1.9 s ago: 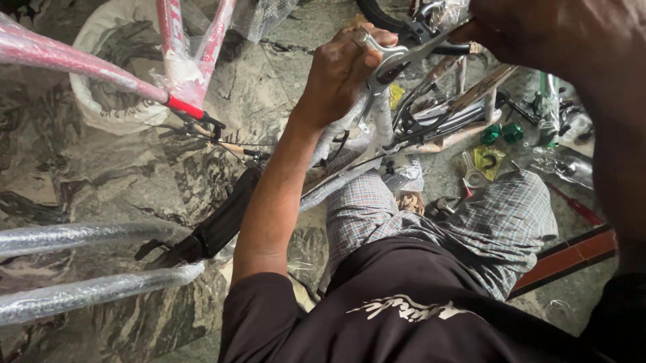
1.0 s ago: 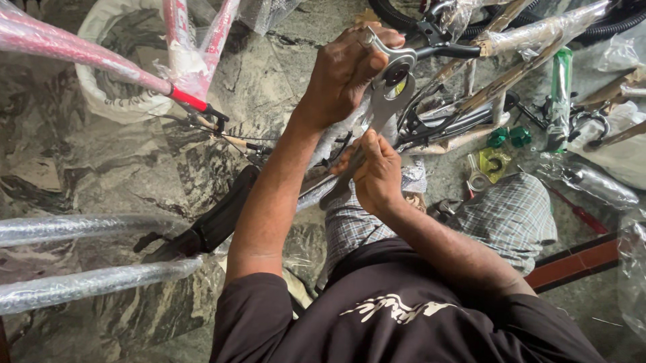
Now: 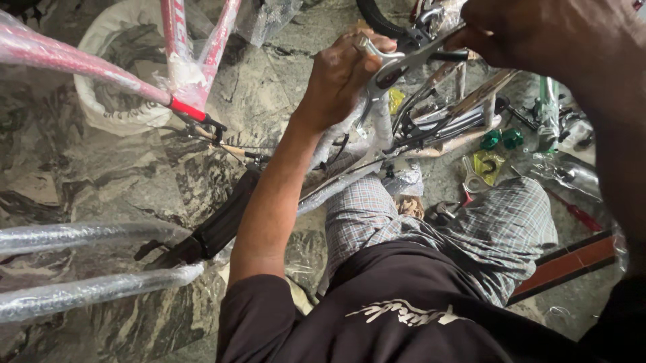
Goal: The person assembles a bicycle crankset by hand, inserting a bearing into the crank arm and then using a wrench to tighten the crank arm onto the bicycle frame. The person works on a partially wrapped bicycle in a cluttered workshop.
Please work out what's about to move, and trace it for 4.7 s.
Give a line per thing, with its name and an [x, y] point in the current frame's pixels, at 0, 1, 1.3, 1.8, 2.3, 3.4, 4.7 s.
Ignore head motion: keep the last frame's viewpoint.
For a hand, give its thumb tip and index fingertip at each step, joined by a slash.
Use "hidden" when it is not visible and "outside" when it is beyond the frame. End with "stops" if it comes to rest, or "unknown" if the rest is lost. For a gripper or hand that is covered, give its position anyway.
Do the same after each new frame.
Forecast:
large flat steel wrench: [454, 33] [369, 140] [360, 140] [387, 131] [370, 143] [431, 109] [339, 95]
plastic-wrapped grey bicycle frame: [341, 163] [327, 161] [325, 163] [334, 164] [330, 162] [340, 165] [328, 169]
silver crank arm: [382, 56] [385, 50] [388, 51] [388, 53] [390, 52] [391, 58] [409, 39]
left hand: [377, 59]/[388, 49] [374, 55]/[388, 40] [378, 55]/[390, 42] [382, 58]/[391, 46] [383, 57]/[395, 42] [386, 57]/[393, 47] [328, 100]/[319, 98]
right hand: [462, 47]/[481, 36] [378, 128]/[360, 143] [372, 129]/[350, 146] [390, 124]/[381, 138] [380, 133]/[365, 148] [427, 109]/[419, 112] [379, 118]/[384, 79]

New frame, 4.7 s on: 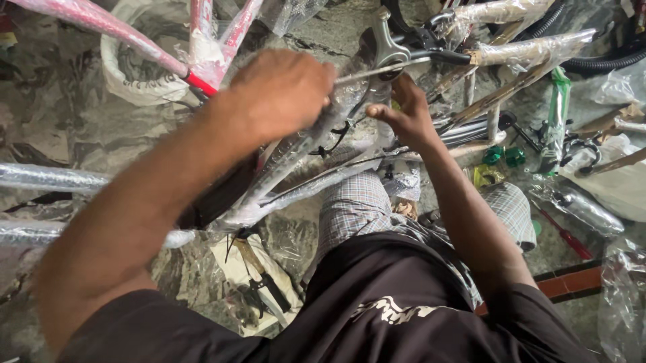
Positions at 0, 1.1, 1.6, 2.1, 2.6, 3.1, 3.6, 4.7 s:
large flat steel wrench: [328, 83] [296, 38] [385, 65] [387, 63] [303, 32] [287, 57] [287, 73] [299, 70]
left hand: [317, 85]/[310, 84] [338, 42]/[329, 39] [396, 20]/[388, 19] [392, 18]/[385, 19] [334, 34]/[330, 34] [334, 70]/[311, 47] [338, 79]/[313, 56] [347, 77]/[325, 55]
right hand: [370, 113]/[380, 77] [344, 110]/[372, 64] [344, 111]/[377, 61] [346, 113]/[369, 71] [344, 113]/[371, 74] [347, 120]/[358, 83] [352, 111]/[359, 81] [370, 104]/[378, 77]

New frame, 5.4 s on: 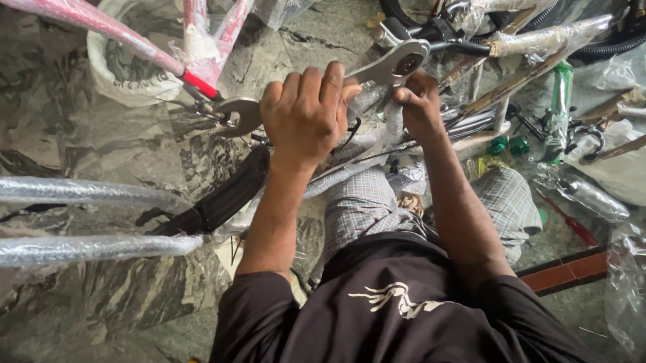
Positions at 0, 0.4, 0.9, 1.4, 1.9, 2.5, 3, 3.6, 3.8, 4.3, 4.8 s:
large flat steel wrench: [318, 93] [326, 104] [310, 108] [336, 90] [343, 84] [339, 90] [343, 92] [337, 95] stops
steel claw hammer: hidden hidden hidden hidden [448, 208] [450, 134] [442, 131] [428, 135] [431, 147] [406, 147] [407, 145]
plastic-wrapped grey bicycle frame: [348, 151] [354, 149] [367, 136] stops
left hand: [354, 79]/[334, 61] [361, 86]/[337, 69] [354, 74]/[335, 68] [375, 78]/[346, 60] [367, 77]/[344, 65] [362, 83]/[344, 70] [362, 86]/[349, 70] [363, 87]/[346, 71] [364, 84]/[347, 70] [367, 86]/[348, 71] [363, 83]/[344, 68]
right hand: [398, 95]/[389, 72] [426, 69]/[407, 67] [465, 116]/[464, 120] [448, 185]/[454, 182] [448, 212]/[457, 206] [442, 143]/[445, 139] [429, 133]/[427, 127] [422, 139]/[421, 132] [424, 132]/[427, 125] [399, 147]/[405, 125] [397, 144]/[397, 130]

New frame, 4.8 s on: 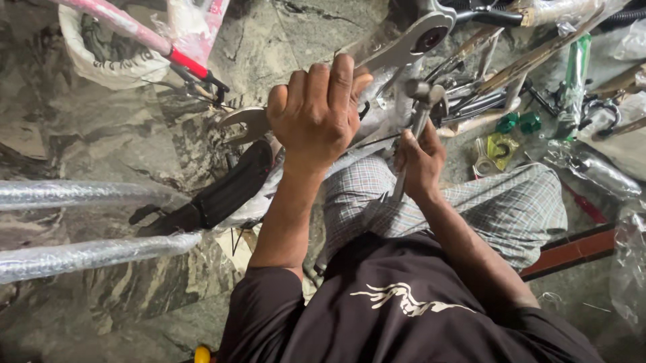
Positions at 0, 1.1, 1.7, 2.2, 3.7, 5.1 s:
large flat steel wrench: [333, 84] [332, 87] [330, 88] [327, 89] [346, 84] [346, 90]
steel claw hammer: [413, 139] [396, 158] [403, 152] [375, 164] [432, 179] [432, 179]
plastic-wrapped grey bicycle frame: [368, 129] [368, 129] [368, 129] [368, 129] [374, 129] [374, 117]
left hand: [364, 71]/[340, 53] [358, 71]/[339, 52] [362, 74]/[337, 57] [361, 74]/[336, 58] [373, 66]/[345, 79] [370, 77]/[346, 78]
right hand: [401, 137]/[401, 121] [392, 138]/[393, 129] [395, 136]/[395, 120] [372, 144]/[372, 136] [437, 89]/[436, 37] [447, 59]/[427, 50]

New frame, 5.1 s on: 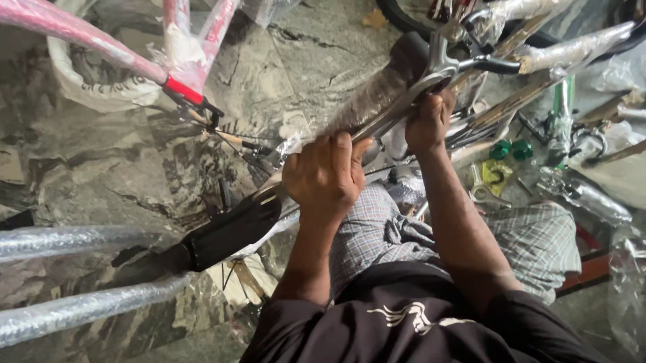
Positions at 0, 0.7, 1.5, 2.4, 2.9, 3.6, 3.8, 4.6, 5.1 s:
large flat steel wrench: [343, 149] [338, 152] [368, 166] [319, 106] [319, 91] [337, 131] [319, 113] [325, 80] [316, 80]
plastic-wrapped grey bicycle frame: [368, 156] [351, 183] [328, 163] [335, 177] [337, 173] [339, 171] [336, 170] [338, 166] [340, 162]
left hand: [368, 140]/[343, 137] [333, 171]/[327, 160] [376, 196]/[372, 197] [358, 109]/[337, 104] [355, 94]/[335, 97] [377, 125]/[340, 122] [363, 111]/[331, 112] [379, 88]/[346, 74] [375, 91]/[350, 79]
right hand: [442, 106]/[422, 93] [425, 93]/[410, 101] [415, 101]/[407, 99] [421, 88]/[395, 75] [417, 93]/[391, 79] [414, 88]/[392, 88] [412, 87]/[393, 92] [406, 88]/[389, 90] [402, 92]/[389, 98]

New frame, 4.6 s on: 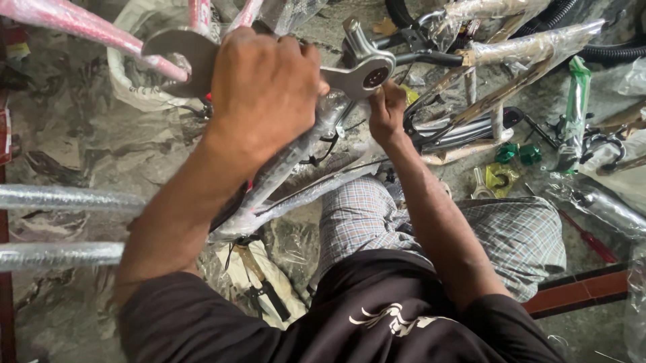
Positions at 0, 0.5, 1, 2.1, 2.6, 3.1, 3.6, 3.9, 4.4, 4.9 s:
steel claw hammer: hidden hidden hidden hidden [419, 209] [455, 185] [385, 184] [371, 184] [370, 182] [373, 190]
plastic-wrapped grey bicycle frame: [321, 159] [326, 156] [332, 154] stops
left hand: [323, 80]/[293, 69] [319, 82]/[296, 73] [316, 77]/[295, 73] [319, 82]/[297, 72] [320, 84]/[299, 72] [317, 76]/[299, 55] [316, 70]/[298, 62] [316, 72]/[297, 62] [314, 73]/[300, 66] [298, 67]/[297, 67]
right hand: [374, 86]/[364, 89] [373, 91]/[367, 97] [378, 97]/[367, 82] [421, 143]/[415, 144] [401, 207]/[405, 215] [434, 181]/[439, 181] [374, 183]/[375, 155] [360, 183]/[363, 155] [357, 186]/[370, 151] [355, 187]/[366, 159]

